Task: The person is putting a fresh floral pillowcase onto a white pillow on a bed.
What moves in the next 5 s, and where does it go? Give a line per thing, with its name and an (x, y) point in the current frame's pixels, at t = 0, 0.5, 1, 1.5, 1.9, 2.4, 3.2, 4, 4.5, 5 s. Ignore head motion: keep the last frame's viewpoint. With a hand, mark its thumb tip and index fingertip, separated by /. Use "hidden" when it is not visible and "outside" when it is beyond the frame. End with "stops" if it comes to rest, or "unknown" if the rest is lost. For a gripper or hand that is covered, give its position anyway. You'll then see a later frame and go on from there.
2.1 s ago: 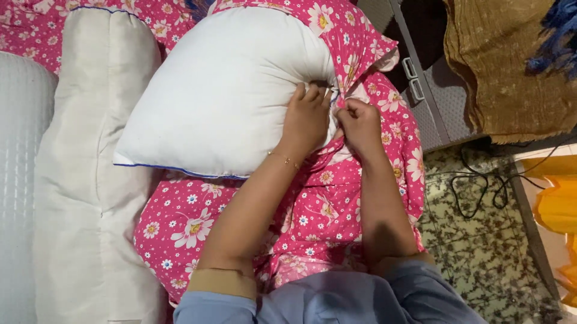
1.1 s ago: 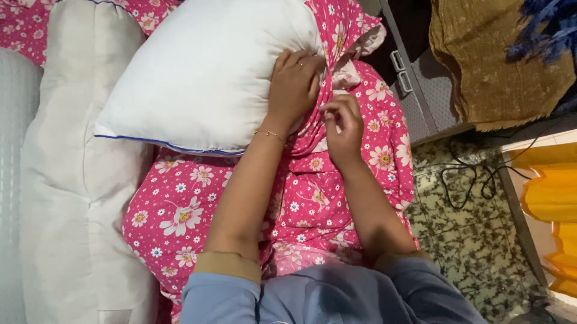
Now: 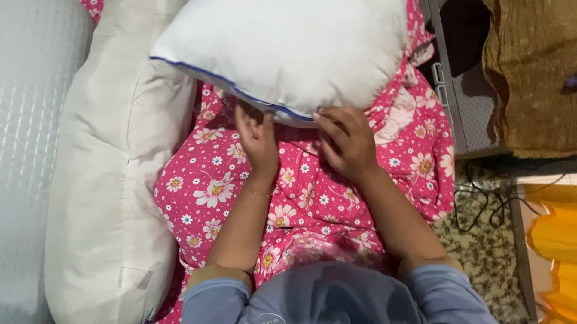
white pillow with blue piping: (293, 50) (342, 34) (338, 35) (340, 40) (316, 42) (279, 42) (286, 53) (261, 59) (256, 70) (260, 70)
pink floral pillowcase: (401, 76) (255, 63) (266, 73) (267, 70) (257, 91) (305, 123) (370, 115) (342, 115) (346, 94) (317, 145)
left hand: (271, 117)/(236, 106) (310, 115)/(307, 106) (315, 102)/(323, 84) (318, 118)/(332, 100) (338, 117)/(328, 121) (304, 96)/(297, 97) (308, 118)/(305, 120) (251, 101)/(246, 90) (256, 130)/(250, 123) (169, 159)/(174, 150)
right hand: (321, 137)/(316, 116) (365, 77)/(377, 35) (354, 70)/(373, 46) (357, 73)/(379, 49) (352, 80)/(362, 59) (328, 121)/(345, 85) (310, 128)/(309, 128) (278, 136)/(278, 112) (279, 145)/(275, 144) (290, 136)/(288, 136)

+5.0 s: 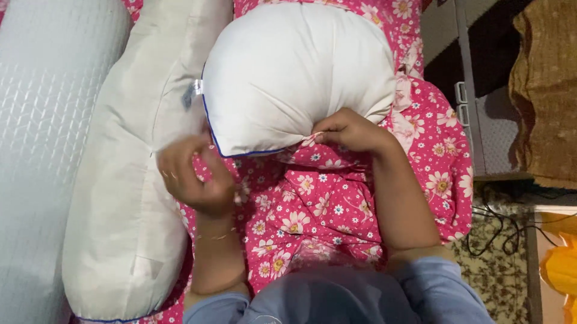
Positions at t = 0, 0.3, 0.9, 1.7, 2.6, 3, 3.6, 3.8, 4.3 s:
white pillow with blue piping: (296, 74) (298, 74) (321, 74) (340, 68) (335, 67) (338, 66) (344, 61) (345, 60) (366, 50)
pink floral pillowcase: (347, 151) (340, 153) (379, 138) (385, 144) (379, 141) (373, 146) (377, 142) (369, 143) (324, 121)
left hand: (209, 151)/(215, 143) (237, 147)/(242, 133) (298, 143)/(302, 141) (327, 132)/(325, 135) (319, 127)/(316, 115) (308, 137)/(305, 134) (307, 147)/(308, 126) (310, 142)/(304, 129) (321, 110)/(324, 100)
right hand: (317, 140)/(315, 139) (318, 141)/(316, 139) (318, 165)/(319, 158) (320, 171)/(328, 172) (318, 147)/(325, 144) (316, 134)/(305, 120) (304, 126)/(285, 110) (301, 117)/(300, 111) (340, 86)/(348, 78)

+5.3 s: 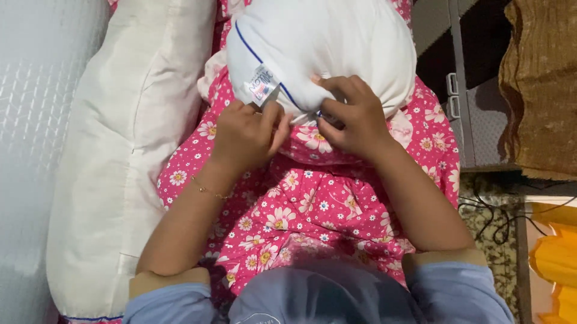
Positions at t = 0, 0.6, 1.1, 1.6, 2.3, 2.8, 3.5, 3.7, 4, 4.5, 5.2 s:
white pillow with blue piping: (323, 52) (318, 61) (317, 68) (305, 62) (317, 72) (321, 73) (307, 64) (310, 60) (310, 52) (317, 42) (312, 44)
pink floral pillowcase: (311, 140) (330, 145) (323, 155) (303, 152) (305, 159) (301, 163) (310, 148) (313, 145) (308, 138) (329, 131) (314, 128)
left hand: (287, 118)/(275, 121) (289, 139)/(278, 140) (278, 119)/(271, 135) (273, 116)/(270, 126) (266, 141)/(264, 137) (269, 133)/(259, 142) (267, 113)/(262, 118) (268, 119)/(262, 122) (270, 114)/(256, 119) (313, 117)/(313, 105) (357, 106)/(346, 95)
right hand: (321, 120)/(326, 109) (297, 147)/(298, 133) (297, 152)/(299, 151) (295, 131)/(285, 117) (255, 103)/(264, 102) (256, 106)/(262, 102) (294, 153)/(295, 136) (288, 155)/(286, 125) (282, 140)/(285, 126) (352, 121)/(348, 114) (361, 107)/(364, 95)

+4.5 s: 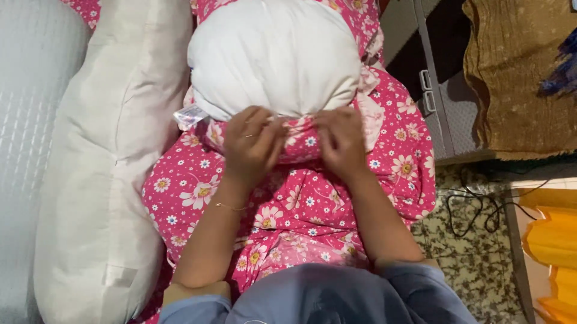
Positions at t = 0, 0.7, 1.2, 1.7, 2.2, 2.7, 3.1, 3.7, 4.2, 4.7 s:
white pillow with blue piping: (275, 59) (272, 60) (273, 58) (281, 59) (290, 56) (279, 55) (276, 56) (273, 63) (253, 60) (267, 54)
pink floral pillowcase: (298, 140) (284, 138) (276, 136) (308, 141) (316, 133) (305, 134) (303, 133) (307, 131) (328, 68) (317, 116)
left hand: (280, 128)/(279, 117) (321, 113)/(311, 104) (327, 112)/(312, 113) (335, 93)/(309, 115) (332, 102)/(314, 110) (326, 87)/(318, 55) (332, 79)/(328, 54) (331, 78)/(323, 63) (323, 70)/(319, 44) (309, 82)/(312, 61)
right hand: (320, 128)/(315, 122) (327, 114)/(329, 103) (325, 107)/(327, 105) (347, 111)/(348, 126) (373, 80)/(373, 87) (336, 33)/(351, 21) (342, 37)/(348, 38) (341, 51)/(340, 55) (329, 82)/(330, 95) (339, 59)/(341, 72)

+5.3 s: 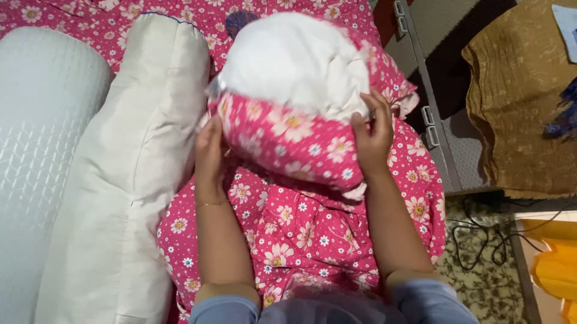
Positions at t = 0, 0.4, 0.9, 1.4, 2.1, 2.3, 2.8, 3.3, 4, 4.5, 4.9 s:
white pillow with blue piping: (296, 70) (307, 60) (319, 54) (294, 71) (295, 115) (313, 114) (297, 123) (303, 119) (295, 106) (297, 110) (293, 116)
pink floral pillowcase: (298, 135) (290, 119) (290, 116) (289, 147) (305, 192) (316, 194) (304, 194) (307, 189) (301, 173) (306, 178) (310, 171)
left hand: (216, 118)/(227, 108) (249, 119)/(216, 101) (232, 118)/(236, 111) (204, 171)/(207, 186) (267, 138)/(271, 134) (285, 138)/(286, 142) (226, 122)/(208, 105) (223, 111)/(217, 99) (221, 118)/(217, 111) (246, 70)/(246, 56) (258, 73)/(264, 64)
right hand: (354, 111)/(360, 97) (314, 181)/(322, 116) (345, 152)/(357, 119) (389, 151)/(381, 121) (342, 146)/(328, 125) (290, 123)/(280, 102) (255, 134)/(247, 111) (258, 125)/(252, 100) (249, 96)/(250, 89) (310, 95)/(308, 73) (297, 87)/(297, 74)

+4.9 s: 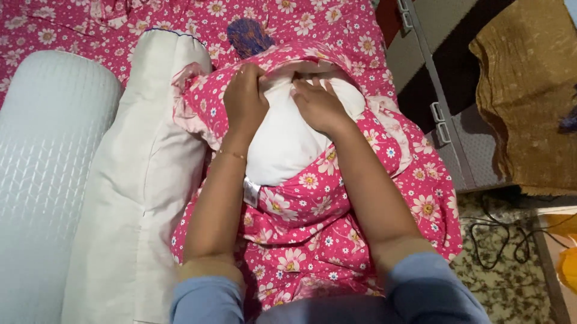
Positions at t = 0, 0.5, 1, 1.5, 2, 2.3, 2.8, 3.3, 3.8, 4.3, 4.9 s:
white pillow with blue piping: (293, 124) (292, 125) (286, 122) (281, 114) (284, 86) (287, 110) (292, 124) (306, 128) (299, 126) (301, 130) (297, 141)
pink floral pillowcase: (311, 180) (307, 180) (311, 183) (304, 172) (299, 150) (305, 172) (312, 192) (323, 199) (336, 194) (319, 202) (330, 205)
left hand: (256, 85)/(261, 76) (263, 108)/(263, 105) (279, 193)/(253, 161) (261, 192)/(209, 175) (270, 200)/(274, 201) (268, 217)/(262, 219) (299, 195)/(297, 174) (317, 181)/(305, 195) (289, 174)/(295, 174) (246, 158)/(243, 187) (347, 167)/(337, 170)
right hand: (296, 96)/(295, 83) (290, 93)/(284, 79) (332, 158)/(330, 128) (324, 186)/(322, 152) (350, 151)/(351, 111) (343, 176)/(345, 136) (322, 169)/(322, 150) (329, 183)/(340, 184) (315, 131)/(335, 150) (372, 132)/(371, 128) (385, 134)/(373, 131)

